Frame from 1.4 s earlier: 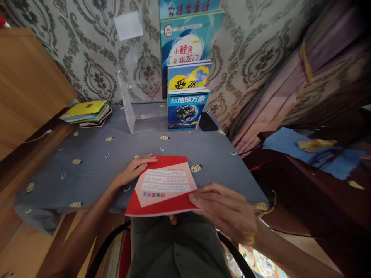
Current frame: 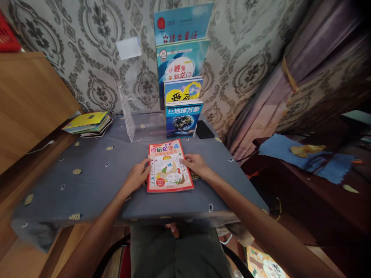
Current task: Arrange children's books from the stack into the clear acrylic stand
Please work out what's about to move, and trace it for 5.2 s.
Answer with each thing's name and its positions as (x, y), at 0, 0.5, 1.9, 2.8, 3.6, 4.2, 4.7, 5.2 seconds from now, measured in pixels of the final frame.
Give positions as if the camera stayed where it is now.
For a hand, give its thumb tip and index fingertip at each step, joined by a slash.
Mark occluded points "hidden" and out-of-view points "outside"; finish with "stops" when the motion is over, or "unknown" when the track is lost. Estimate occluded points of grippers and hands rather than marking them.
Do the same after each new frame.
left hand: (152, 166)/(153, 162) (151, 153)/(153, 150) (150, 153)/(154, 149) (179, 161)/(184, 157) (184, 193)/(193, 186) (183, 182)/(192, 177) (183, 183)/(192, 177) (184, 185)/(191, 177)
right hand: (177, 160)/(181, 163) (180, 160)/(186, 164) (180, 145)/(174, 141) (180, 146)/(175, 137) (178, 148)/(175, 138) (179, 147)/(174, 141) (178, 146)/(174, 141) (183, 157)/(177, 152)

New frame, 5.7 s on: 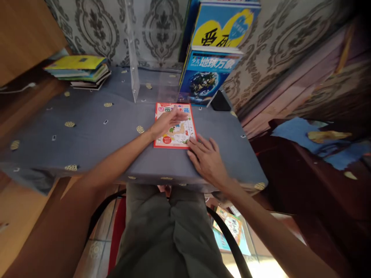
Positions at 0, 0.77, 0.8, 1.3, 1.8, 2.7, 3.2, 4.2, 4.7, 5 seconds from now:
left hand: (177, 103)/(187, 115) (179, 106)/(186, 118) (180, 106)/(186, 118) (178, 126)/(182, 124) (165, 112)/(167, 110) (165, 113)/(168, 108) (164, 112)/(166, 108) (176, 115)/(178, 112) (191, 119)/(194, 114) (191, 121)/(194, 116)
right hand: (187, 152)/(181, 141) (190, 159)/(187, 147) (192, 159)/(189, 147) (198, 155)/(190, 147) (198, 146)/(191, 145) (187, 113)/(185, 106) (191, 112)/(186, 106) (203, 108)/(195, 106) stops

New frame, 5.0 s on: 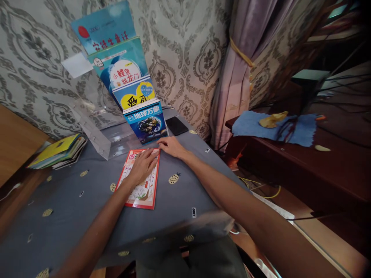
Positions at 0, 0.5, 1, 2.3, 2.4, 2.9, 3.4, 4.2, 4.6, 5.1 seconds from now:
left hand: (156, 160)/(158, 153) (159, 165)/(153, 161) (147, 158)/(147, 166) (153, 164)/(151, 165) (153, 171)/(153, 169) (145, 207)/(149, 195) (139, 201)/(145, 198) (130, 190)/(135, 183) (129, 171)/(130, 165) (128, 162)/(130, 158)
right hand: (160, 144)/(155, 144) (160, 144)/(154, 144) (161, 139)/(155, 137) (158, 145)/(154, 146) (157, 147)/(154, 148) (155, 151)/(154, 152) (152, 162)/(150, 162) (144, 211)/(144, 181) (146, 189)/(152, 164) (149, 173)/(151, 157)

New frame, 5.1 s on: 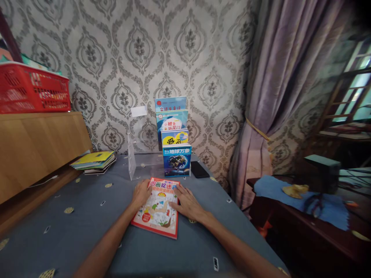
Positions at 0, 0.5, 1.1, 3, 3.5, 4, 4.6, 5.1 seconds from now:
red-bordered picture book: (159, 205) (167, 204) (165, 205) (156, 215) (151, 216) (145, 184) (146, 189) (142, 191)
left hand: (150, 186)/(152, 184) (154, 185)/(153, 185) (152, 182)/(153, 179) (150, 183)/(151, 185) (140, 191)/(141, 193) unknown
right hand: (170, 203)/(172, 189) (168, 191)/(170, 183) (169, 184)/(168, 178) (166, 201)/(159, 191) (166, 204)/(160, 194) (157, 171)/(154, 170) (164, 185)/(163, 176) (152, 176)/(151, 181)

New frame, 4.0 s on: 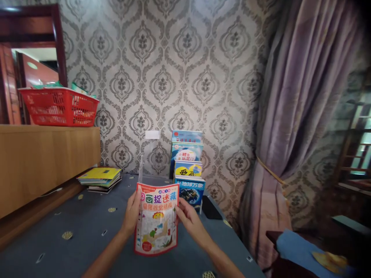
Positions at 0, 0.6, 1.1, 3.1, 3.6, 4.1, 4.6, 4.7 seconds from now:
red-bordered picture book: (157, 221) (157, 232) (155, 235) (157, 152) (157, 141) (158, 142) (160, 143) (160, 146)
right hand: (174, 208)/(167, 204) (177, 226)/(174, 212) (168, 214)/(164, 218) (167, 155)/(164, 152) unknown

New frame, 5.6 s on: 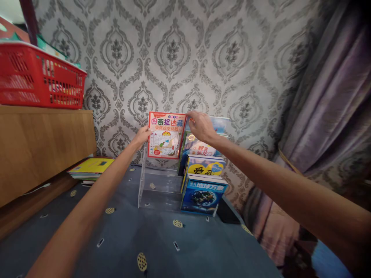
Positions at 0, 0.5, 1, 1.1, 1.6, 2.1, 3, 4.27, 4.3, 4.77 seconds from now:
yellow book: (93, 165) (93, 165) (93, 165) (93, 165) (93, 165) (93, 165) (97, 165) (101, 193) (101, 194) (98, 227)
left hand: (156, 131)/(155, 130) (154, 135)/(154, 132) (151, 137)/(154, 133) (152, 137)/(154, 132) (150, 138)/(153, 132) (142, 138)/(145, 134) (108, 174)/(109, 174) (106, 218)/(109, 211) (106, 221)/(109, 213) (99, 223)/(97, 216)
right hand: (189, 121)/(182, 116) (189, 120)/(183, 117) (189, 113)/(181, 108) (188, 113)/(181, 109) (190, 117)/(182, 113) (171, 199)/(158, 200) (178, 262)/(168, 255) (176, 262)/(166, 257) stops

